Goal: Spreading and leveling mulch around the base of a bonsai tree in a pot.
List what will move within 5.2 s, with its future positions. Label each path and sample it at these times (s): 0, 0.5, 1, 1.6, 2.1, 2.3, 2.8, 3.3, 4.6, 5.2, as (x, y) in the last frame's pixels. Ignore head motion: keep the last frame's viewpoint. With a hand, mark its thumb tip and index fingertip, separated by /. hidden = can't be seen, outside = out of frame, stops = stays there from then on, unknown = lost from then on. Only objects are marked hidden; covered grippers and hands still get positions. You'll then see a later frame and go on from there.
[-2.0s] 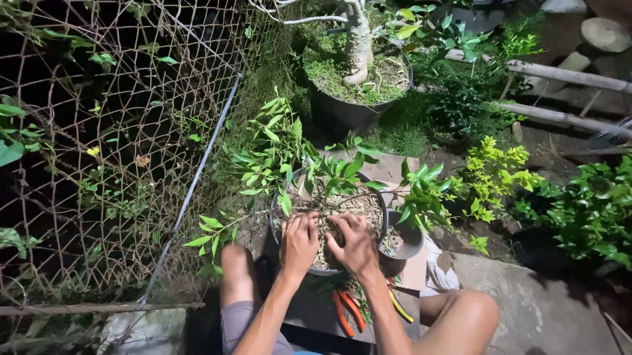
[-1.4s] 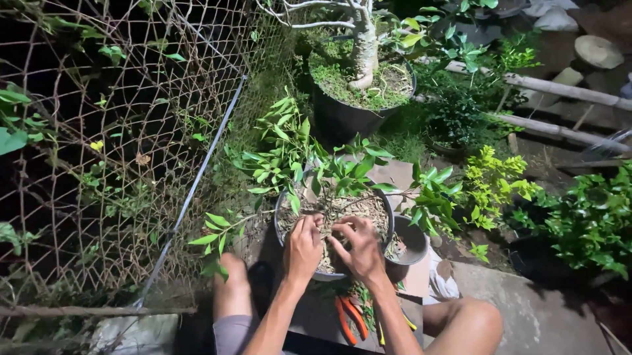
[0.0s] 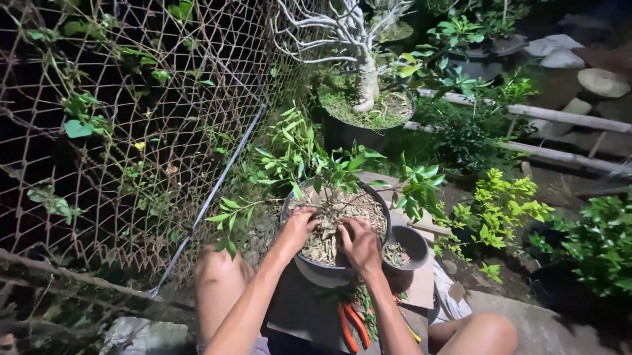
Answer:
dried leaf mulch: (330, 233) (329, 233) (334, 233) (340, 233) (340, 236) (339, 231) (336, 233) (334, 230) (336, 231) (343, 232)
left hand: (320, 223)/(317, 213) (314, 218)/(317, 215) (330, 226)/(319, 216) (340, 255)/(331, 218) (335, 248)/(340, 222) (333, 253)/(339, 219) (336, 234)/(339, 215) (286, 234)/(324, 243) (326, 245)/(330, 227) (344, 254)/(334, 216)
right hand: (338, 227)/(339, 220) (335, 226)/(336, 216) (352, 222)/(341, 217) (348, 247)/(346, 225) (351, 257)/(353, 223) (351, 240)/(351, 211) (360, 243)/(344, 225) (345, 246)/(340, 227) (341, 230)/(338, 215) (365, 236)/(363, 229)

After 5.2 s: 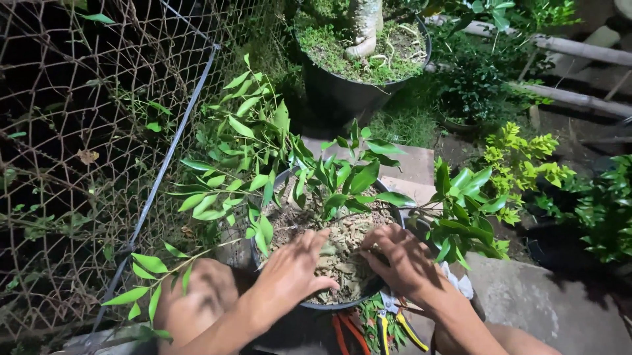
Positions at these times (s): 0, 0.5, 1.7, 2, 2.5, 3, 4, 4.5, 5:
dried leaf mulch: (338, 250) (335, 251) (335, 236) (347, 237) (342, 247) (325, 252) stops
left hand: (338, 286)/(326, 230) (322, 256)/(324, 228) (371, 300)/(362, 265) (359, 286)/(356, 252) (332, 281)/(334, 249) (270, 260)/(292, 252) (300, 272)/(305, 247) (281, 282)/(310, 273) (272, 268)/(308, 258)
right hand: (366, 255)/(364, 246) (358, 260)/(362, 248) (396, 277)/(376, 255) (427, 239)/(431, 236) (422, 244)/(406, 235) (381, 243)/(360, 229) (401, 231)/(393, 228) (352, 257)/(338, 234) (353, 273)/(345, 238)

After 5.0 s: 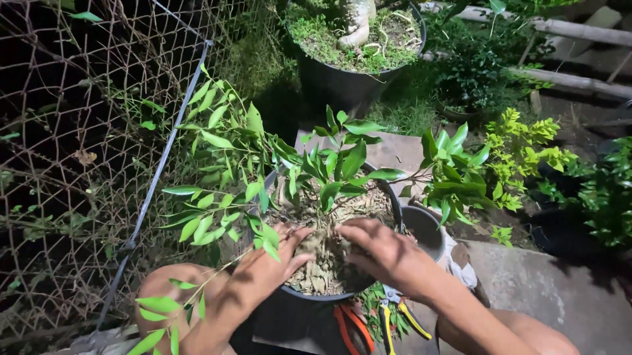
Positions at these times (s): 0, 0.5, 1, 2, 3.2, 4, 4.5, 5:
left hand: (270, 263)/(305, 252) (324, 272)/(322, 232) (306, 275)/(319, 237) (315, 258)/(319, 233) (288, 275)/(302, 244) (259, 270)/(268, 246) (307, 278)/(315, 242) (326, 263)/(324, 237)
right hand: (349, 265)/(339, 230) (358, 258)/(346, 228) (359, 263)/(350, 237) (353, 256)/(345, 241) (354, 253)/(347, 224) (358, 253)/(357, 215) (345, 259)/(333, 244) (349, 261)/(344, 235)

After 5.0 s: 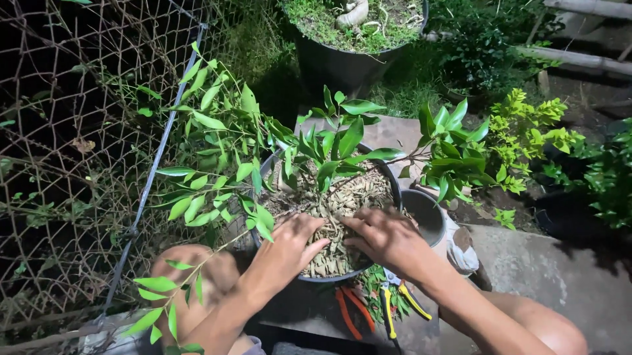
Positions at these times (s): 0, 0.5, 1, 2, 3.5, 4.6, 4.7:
left hand: (326, 247)/(324, 220) (324, 242)/(327, 218) (332, 252)/(332, 219) (326, 240)/(328, 228) (295, 266)/(302, 223) (267, 250)/(317, 247) (294, 253)/(322, 235)
right hand: (349, 244)/(343, 218) (379, 221)/(364, 208) (358, 235)/(346, 221) (367, 221)/(365, 213) (370, 241)/(368, 211) (343, 249)/(344, 200) (337, 253)/(337, 208)

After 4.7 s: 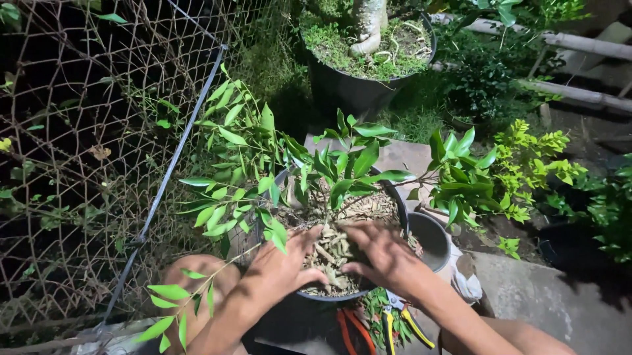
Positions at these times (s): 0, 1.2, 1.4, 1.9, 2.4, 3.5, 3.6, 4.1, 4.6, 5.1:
dried leaf mulch: (334, 248) (321, 247) (330, 247) (326, 249) (336, 248) (334, 246) (334, 248) (342, 247) stops
left hand: (299, 268)/(328, 252) (236, 262)/(234, 270) (219, 274)/(244, 256) (259, 271)/(305, 242) (296, 255)/(325, 248) (286, 272)/(322, 243) (337, 276)/(325, 225) (330, 261)/(335, 235) (339, 275)/(340, 236) (327, 252)/(333, 236)
right hand: (342, 271)/(343, 226) (352, 250)/(345, 231) (360, 218)/(356, 201) (351, 251)/(335, 230) (354, 253)/(346, 230) (373, 256)/(349, 232) (352, 261)/(347, 227) (368, 245)/(360, 224) (357, 257)/(352, 233) (372, 242)/(371, 227)

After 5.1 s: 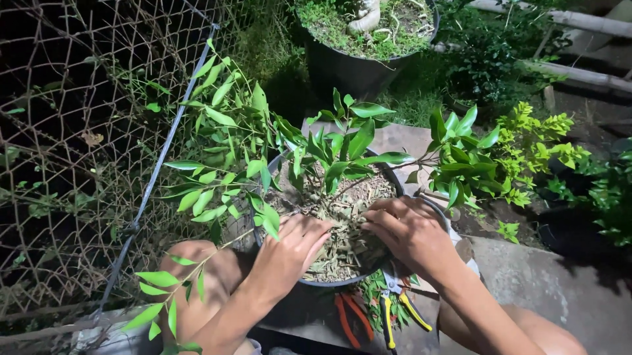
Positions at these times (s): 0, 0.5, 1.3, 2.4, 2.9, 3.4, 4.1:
left hand: (324, 240)/(329, 223) (334, 252)/(331, 224) (334, 256)/(331, 225) (326, 257)/(326, 219) (324, 247)/(331, 217) (320, 279)/(311, 218) (318, 270)/(312, 212)
right hand: (369, 229)/(368, 214) (373, 229)/(373, 214) (378, 230)/(373, 214) (364, 258)/(363, 221) (346, 258)/(347, 205) (360, 257)/(363, 212) (348, 262)/(343, 235)

